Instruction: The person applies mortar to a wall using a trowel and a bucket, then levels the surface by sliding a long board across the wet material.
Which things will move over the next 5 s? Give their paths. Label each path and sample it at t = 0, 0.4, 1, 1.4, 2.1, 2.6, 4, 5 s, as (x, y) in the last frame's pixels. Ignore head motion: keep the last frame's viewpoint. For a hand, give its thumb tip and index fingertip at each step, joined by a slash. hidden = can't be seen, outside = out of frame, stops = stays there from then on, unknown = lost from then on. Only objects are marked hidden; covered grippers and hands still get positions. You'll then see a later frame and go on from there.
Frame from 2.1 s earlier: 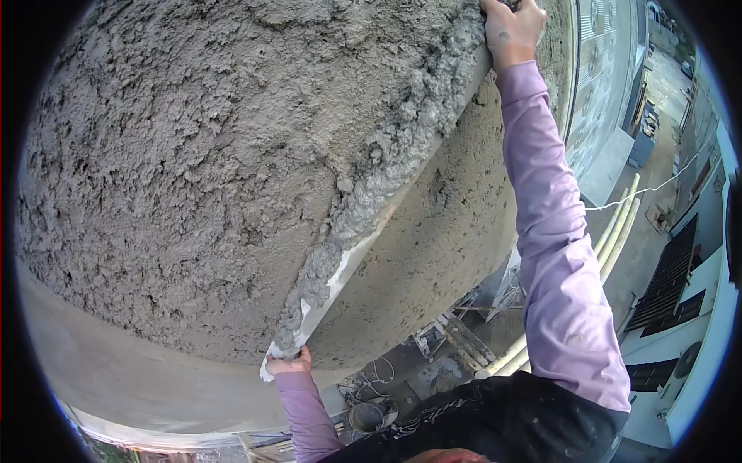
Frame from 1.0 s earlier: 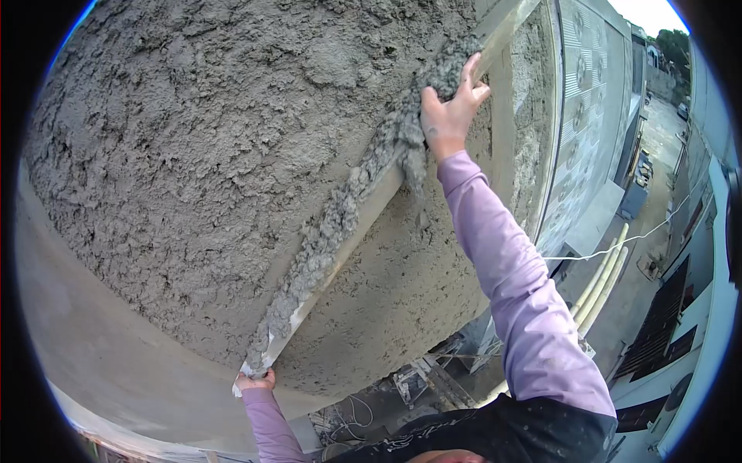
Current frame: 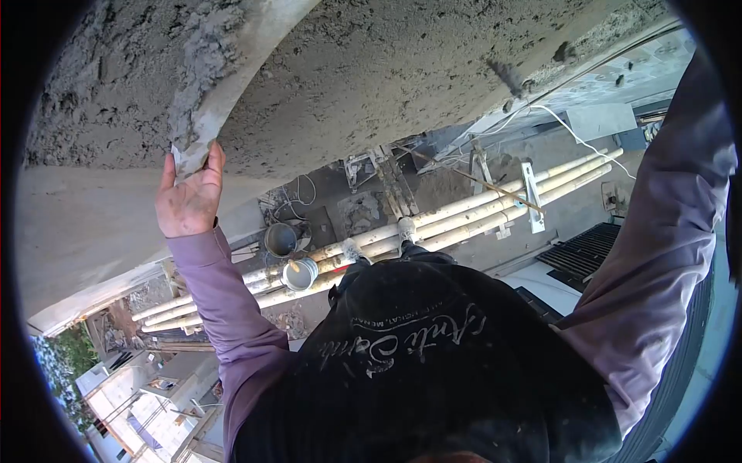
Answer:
long mortar-stained white screed board: outside (431, 117) (324, 215) (280, 247) (348, 190) (302, 231) outside (286, 9)

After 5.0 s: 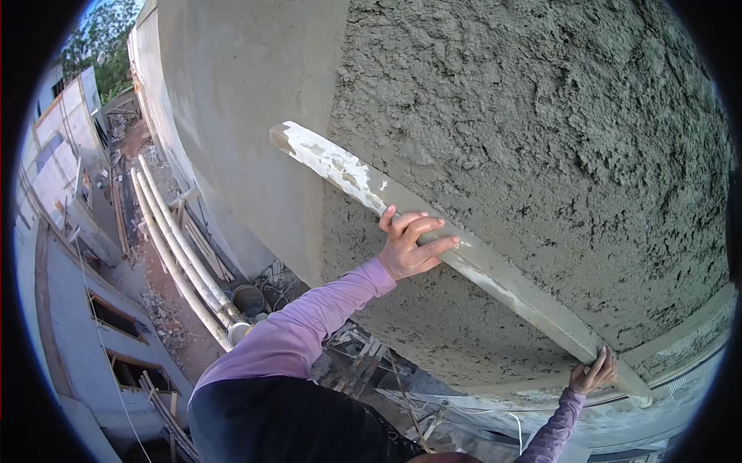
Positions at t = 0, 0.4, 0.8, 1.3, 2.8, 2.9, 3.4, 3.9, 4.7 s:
long mortar-stained white screed board: (481, 263) (489, 242) (606, 117) (583, 161) (429, 311) (415, 315) (391, 323) (413, 344) (447, 390)
left hand: (443, 247)/(456, 244) (440, 197)/(465, 200) outside (484, 52)/(519, 27) (401, 288)/(421, 271) (395, 301)/(415, 278) (381, 317)/(405, 301) (412, 338)/(415, 335) (349, 400)/(365, 399)
right hand: (590, 360)/(607, 348) (562, 356)/(579, 346) (636, 298)/(665, 279) (615, 324)/(641, 306) (486, 389)/(502, 373) (460, 393)/(475, 377) (406, 402)/(417, 384) (476, 368)/(497, 345) (443, 389)/(459, 390)

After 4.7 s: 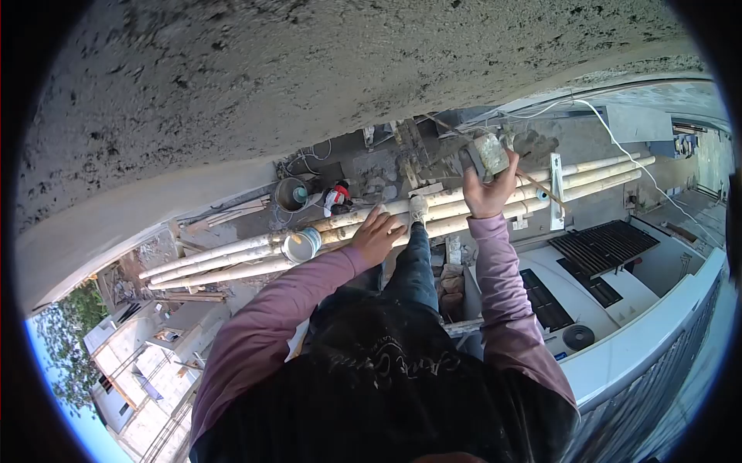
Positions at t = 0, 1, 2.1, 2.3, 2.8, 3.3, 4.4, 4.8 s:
long mortar-stained white screed board: (475, 160) (449, 160) (306, 329) (280, 394) hidden hidden hidden hidden
left hand: (390, 246)/(403, 229) (319, 262)/(316, 255) unknown
right hand: (467, 163)/(492, 146) (444, 174)/(456, 165) (470, 205)/(438, 194) (502, 205)/(485, 184) unknown

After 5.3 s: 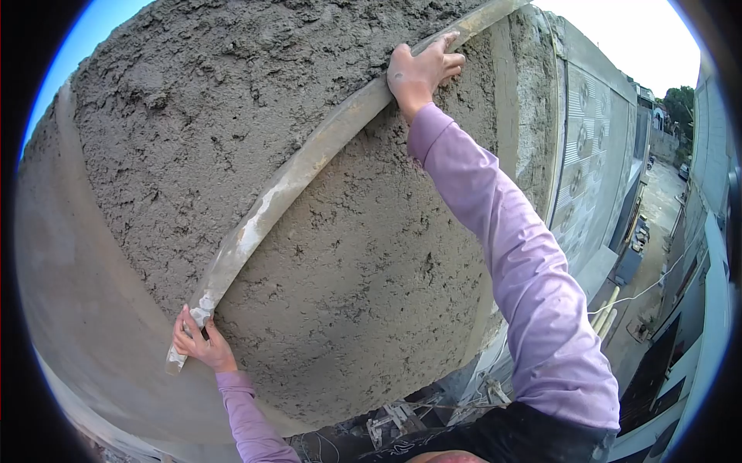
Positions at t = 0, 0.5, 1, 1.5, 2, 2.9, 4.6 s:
long mortar-stained white screed board: (325, 145) (335, 147) (345, 150) (355, 218) (245, 89) (319, 274) outside

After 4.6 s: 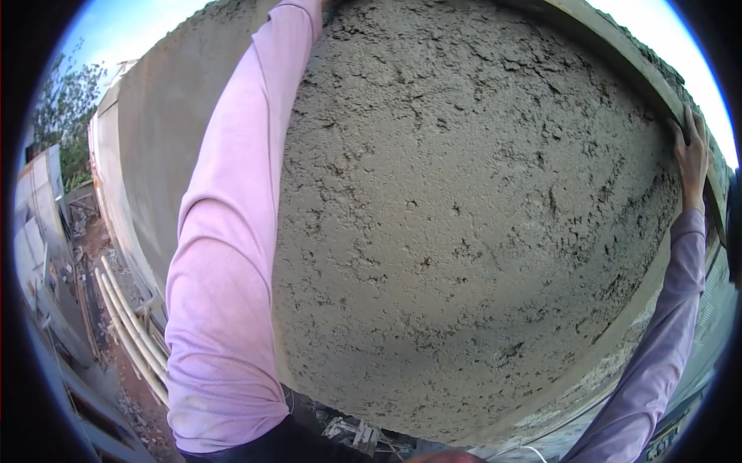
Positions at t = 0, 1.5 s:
long mortar-stained white screed board: (568, 17) outside
right hand: (682, 124)/(686, 101) (677, 89)/(679, 68)

